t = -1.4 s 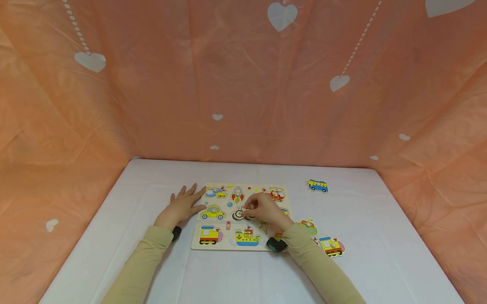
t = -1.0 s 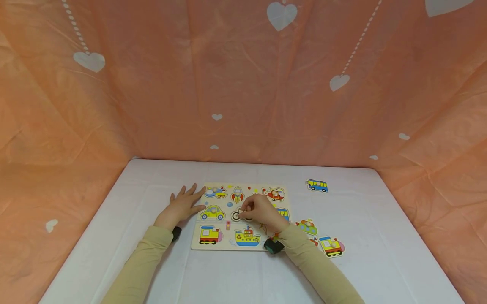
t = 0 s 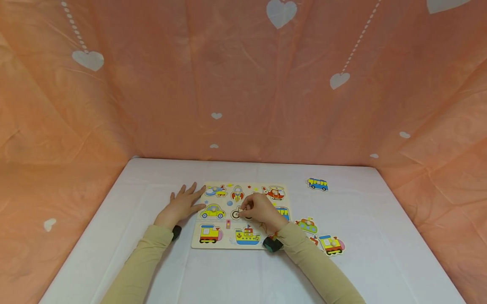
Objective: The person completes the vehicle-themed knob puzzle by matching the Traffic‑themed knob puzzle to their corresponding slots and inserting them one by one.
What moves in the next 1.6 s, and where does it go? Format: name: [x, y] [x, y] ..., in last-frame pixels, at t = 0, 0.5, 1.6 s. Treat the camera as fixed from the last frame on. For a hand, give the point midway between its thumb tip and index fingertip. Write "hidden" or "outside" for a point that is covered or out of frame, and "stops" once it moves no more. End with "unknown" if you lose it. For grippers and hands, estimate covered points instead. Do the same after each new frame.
right hand: [237, 214] [237, 213] [248, 208]

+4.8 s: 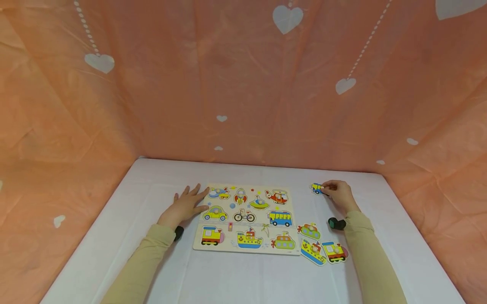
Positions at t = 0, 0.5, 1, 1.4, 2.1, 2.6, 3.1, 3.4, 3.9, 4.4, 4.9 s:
blue bus puzzle piece: [321, 189] [319, 193] [312, 197] [300, 203] [284, 214] [279, 217] stops
right hand: [319, 188] [318, 191] [311, 195] [298, 202] [280, 213] [276, 215] stops

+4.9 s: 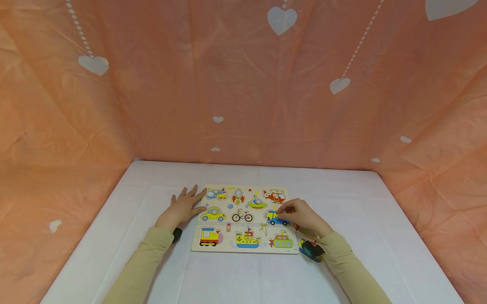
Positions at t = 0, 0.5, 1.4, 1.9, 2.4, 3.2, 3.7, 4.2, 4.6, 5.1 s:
train puzzle piece: [332, 250] [332, 250] [332, 250] [332, 250] [332, 250] [332, 250] [332, 248] [333, 247] [333, 239] [324, 231]
right hand: [274, 216] [280, 212] [313, 216] [325, 230] [329, 242] [329, 248] [330, 247] [331, 247] [331, 239] [322, 232]

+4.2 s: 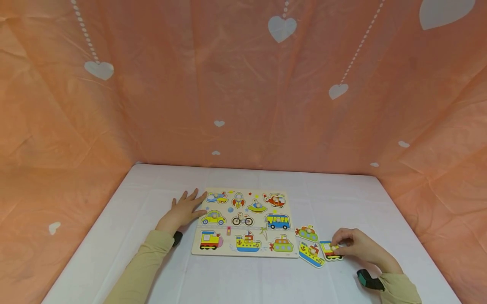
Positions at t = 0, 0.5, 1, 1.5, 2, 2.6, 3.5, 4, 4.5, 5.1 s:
train puzzle piece: [333, 250] [333, 242] [324, 235] [309, 227] [291, 225] [270, 225] [244, 230] [233, 234] [224, 237] [212, 239]
right hand: [331, 250] [330, 242] [321, 235] [307, 227] [289, 224] [267, 224] [240, 231] [229, 234] [220, 236] [211, 238]

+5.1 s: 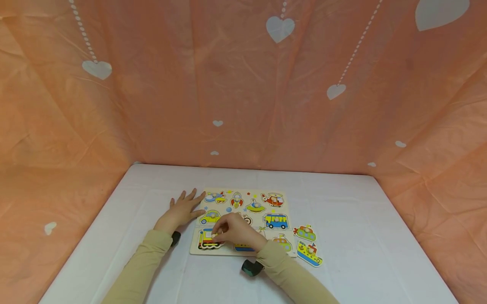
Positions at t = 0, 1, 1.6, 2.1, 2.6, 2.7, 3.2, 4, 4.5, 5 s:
right hand: [209, 238] [204, 239] [204, 241] [205, 240] [214, 232] [217, 230] [238, 223] [268, 221] [286, 224] [302, 236]

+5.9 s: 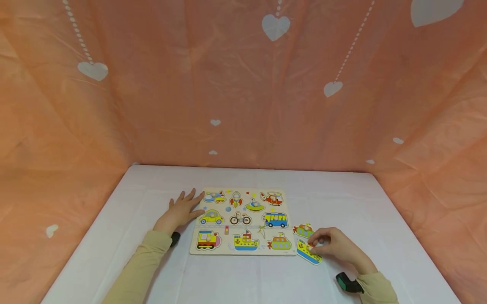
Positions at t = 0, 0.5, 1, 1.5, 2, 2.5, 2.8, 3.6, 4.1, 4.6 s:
ship puzzle piece: [309, 252] [309, 251] [307, 246] [293, 242] [277, 244] [263, 245] [258, 243] [248, 241] stops
right hand: [307, 248] [307, 250] [305, 245] [290, 240] [274, 243] [260, 243] [255, 243] [244, 241] stops

